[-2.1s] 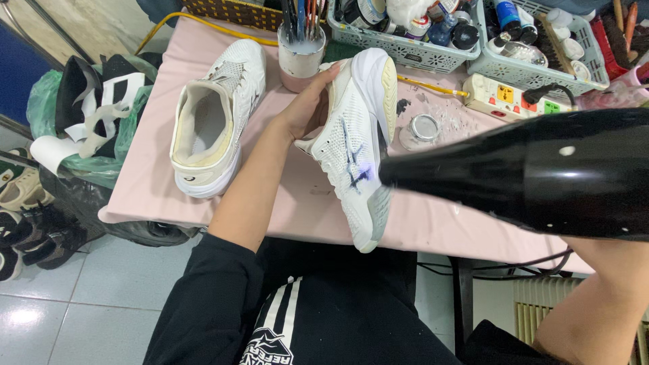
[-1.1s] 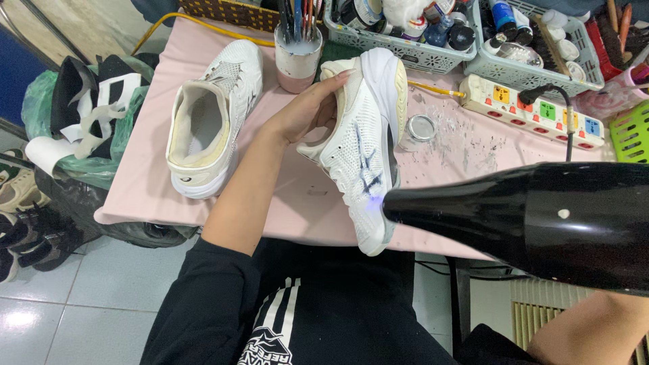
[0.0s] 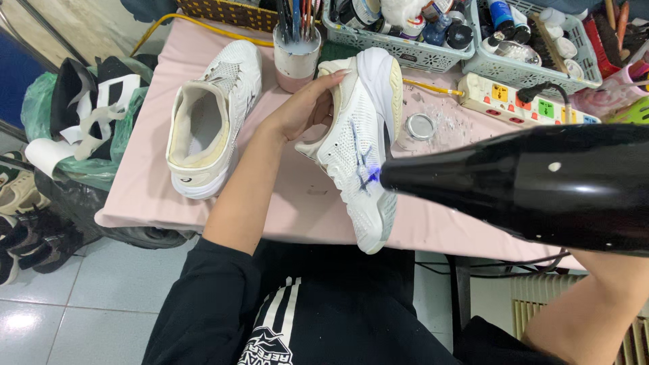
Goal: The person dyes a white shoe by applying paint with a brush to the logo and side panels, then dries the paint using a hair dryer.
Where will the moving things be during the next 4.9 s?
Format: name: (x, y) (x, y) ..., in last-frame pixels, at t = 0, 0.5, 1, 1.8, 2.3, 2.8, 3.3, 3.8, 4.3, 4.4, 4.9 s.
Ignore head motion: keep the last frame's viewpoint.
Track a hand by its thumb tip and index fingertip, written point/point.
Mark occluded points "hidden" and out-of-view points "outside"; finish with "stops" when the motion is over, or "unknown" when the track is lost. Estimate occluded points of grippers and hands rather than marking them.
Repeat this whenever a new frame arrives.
white sneaker with blue logo: (358, 148) (359, 151) (359, 151) (370, 144) (377, 122) (369, 124) (366, 133) (340, 115) (301, 85) (303, 87) (327, 107)
black hair dryer: (548, 187) (556, 160) (546, 197) (512, 145) (517, 147) stops
thin clear-handled paintbrush: hidden hidden hidden hidden hidden hidden hidden hidden (361, 97) (361, 97) (392, 108)
left hand: (338, 78)/(357, 83) (338, 79)/(357, 81) (339, 79)/(358, 85) (352, 63)/(365, 87) (350, 15)/(362, 39) (364, 12)/(353, 52) (382, 64)/(351, 79) (296, 151)/(325, 130) (272, 129)/(288, 104) (282, 132)/(290, 105) (298, 156)/(316, 134)
right hand: (552, 216)/(577, 194) (543, 188)/(585, 163) (538, 228)/(568, 201) (499, 177)/(525, 174) (402, 236)/(423, 166) (408, 216)/(395, 184) (429, 209)/(392, 187) (396, 206)/(359, 191) (377, 164)/(383, 149) (373, 159)/(378, 142) (381, 149)/(381, 139)

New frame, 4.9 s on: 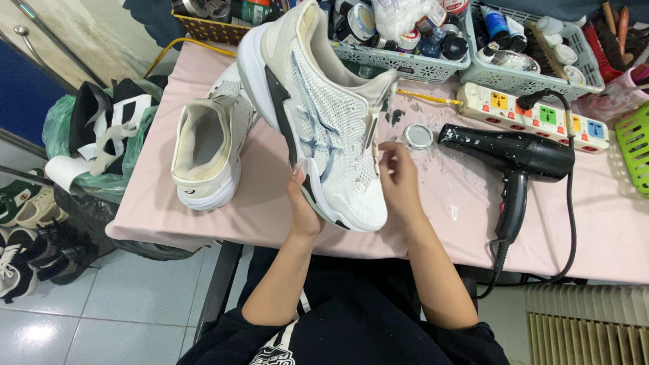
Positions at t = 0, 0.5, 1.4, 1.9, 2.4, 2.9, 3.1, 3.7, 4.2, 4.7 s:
white sneaker with blue logo: (324, 120) (312, 122) (318, 118) (325, 119) (323, 129) (322, 127) (313, 125) stops
thin clear-handled paintbrush: (390, 118) (503, 122) (473, 135) (469, 131) (489, 132) (516, 170) (503, 197) (441, 228) (432, 232) (425, 225)
left hand: (297, 169)/(315, 145) (298, 164)/(305, 143) (285, 145)/(287, 128) (323, 154)/(307, 140) (306, 155)/(314, 137) (305, 155)/(311, 136) (308, 158)/(308, 140) (314, 165)/(308, 147) stops
right hand: (381, 158)/(381, 148) (451, 166)/(489, 129) (466, 132)/(471, 136) (457, 126)/(461, 136) (515, 128)/(507, 128) (528, 172)/(522, 173) (508, 197)/(508, 199) (444, 221)/(443, 229) (422, 216)/(424, 220) (420, 214)/(423, 216)

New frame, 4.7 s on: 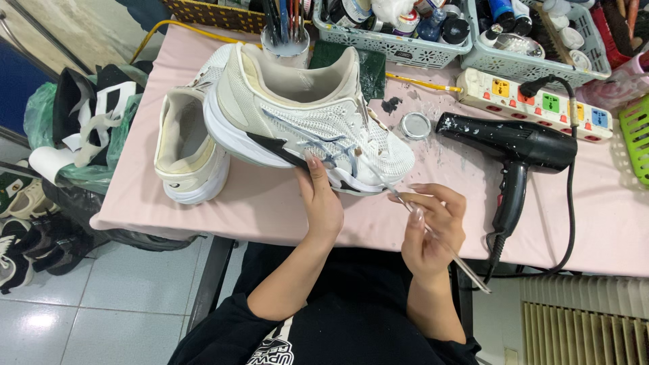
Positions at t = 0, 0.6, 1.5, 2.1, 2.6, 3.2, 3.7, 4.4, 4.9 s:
white sneaker with blue logo: (307, 121) (303, 121) (299, 120) (302, 106) (338, 106) (348, 116) stops
thin clear-handled paintbrush: (422, 220) (422, 230) (433, 239) (493, 149) (458, 117) (456, 216) (425, 218) (414, 221) (439, 216)
left hand: (309, 160)/(302, 141) (305, 158)/(298, 140) (296, 159)/(296, 140) (265, 129)/(288, 112) (298, 103)/(326, 105) (316, 107)/(330, 107) stops
right hand: (417, 208)/(420, 210) (419, 215)/(423, 220) (423, 218)/(430, 226) (497, 146)/(501, 150) (450, 117)/(456, 120) (447, 202)/(457, 207) (413, 210)/(424, 214) (400, 207)/(409, 214) (433, 202)/(439, 209)

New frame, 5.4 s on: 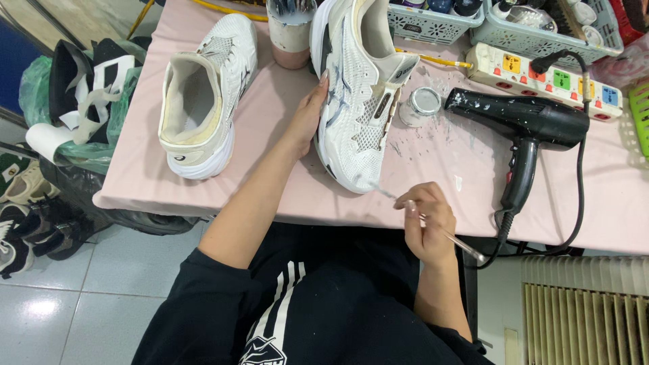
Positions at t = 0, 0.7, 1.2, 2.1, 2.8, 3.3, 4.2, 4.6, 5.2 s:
thin clear-handled paintbrush: (421, 218) (407, 209) (409, 215) (421, 210) (419, 225) (434, 208) (434, 193) (431, 197) (445, 179)
right hand: (407, 194)/(414, 203) (398, 196)/(401, 201) (388, 190)/(394, 195) (411, 193)/(415, 201) (403, 205)/(411, 214) (425, 192)/(428, 201) (426, 177)/(430, 181) (420, 179)/(418, 184) (444, 166)/(445, 177)

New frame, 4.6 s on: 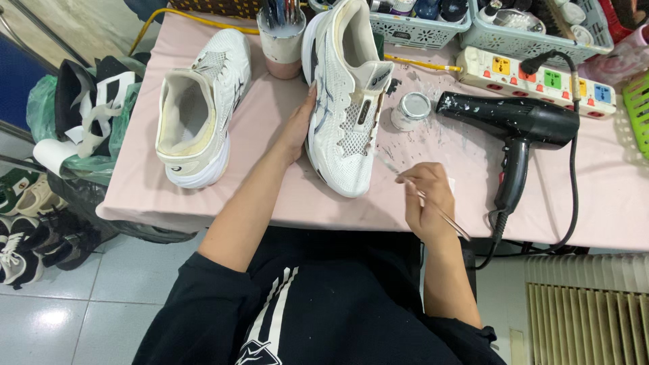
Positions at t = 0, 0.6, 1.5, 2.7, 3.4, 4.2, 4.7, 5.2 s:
thin clear-handled paintbrush: (422, 197) (435, 179) (471, 162) (469, 150) (466, 158) (446, 172) (451, 171) (441, 186)
right hand: (411, 179)/(409, 184) (433, 165)/(435, 176) (462, 143)/(463, 153) (464, 134)/(466, 144) (461, 140)/(464, 150) (442, 156)/(448, 165) (452, 156)/(455, 164) (440, 169)/(444, 178)

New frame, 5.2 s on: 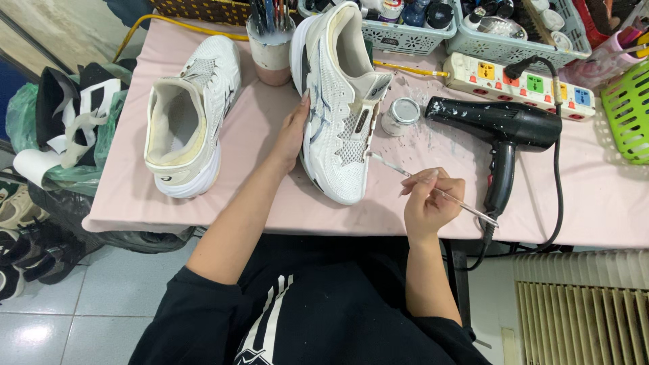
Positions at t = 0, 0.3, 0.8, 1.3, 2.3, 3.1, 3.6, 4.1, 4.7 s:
thin clear-handled paintbrush: (431, 189) (436, 185) (434, 186) (449, 187) (437, 177) (438, 183) (414, 194) (437, 119) (468, 187)
right hand: (430, 172)/(434, 181) (435, 169)/(436, 178) (437, 171)/(438, 179) (451, 178)/(456, 180) (433, 168)/(440, 170) (439, 178)/(445, 179) (409, 184)/(416, 185) (427, 138)/(430, 129) (471, 184)/(474, 178)

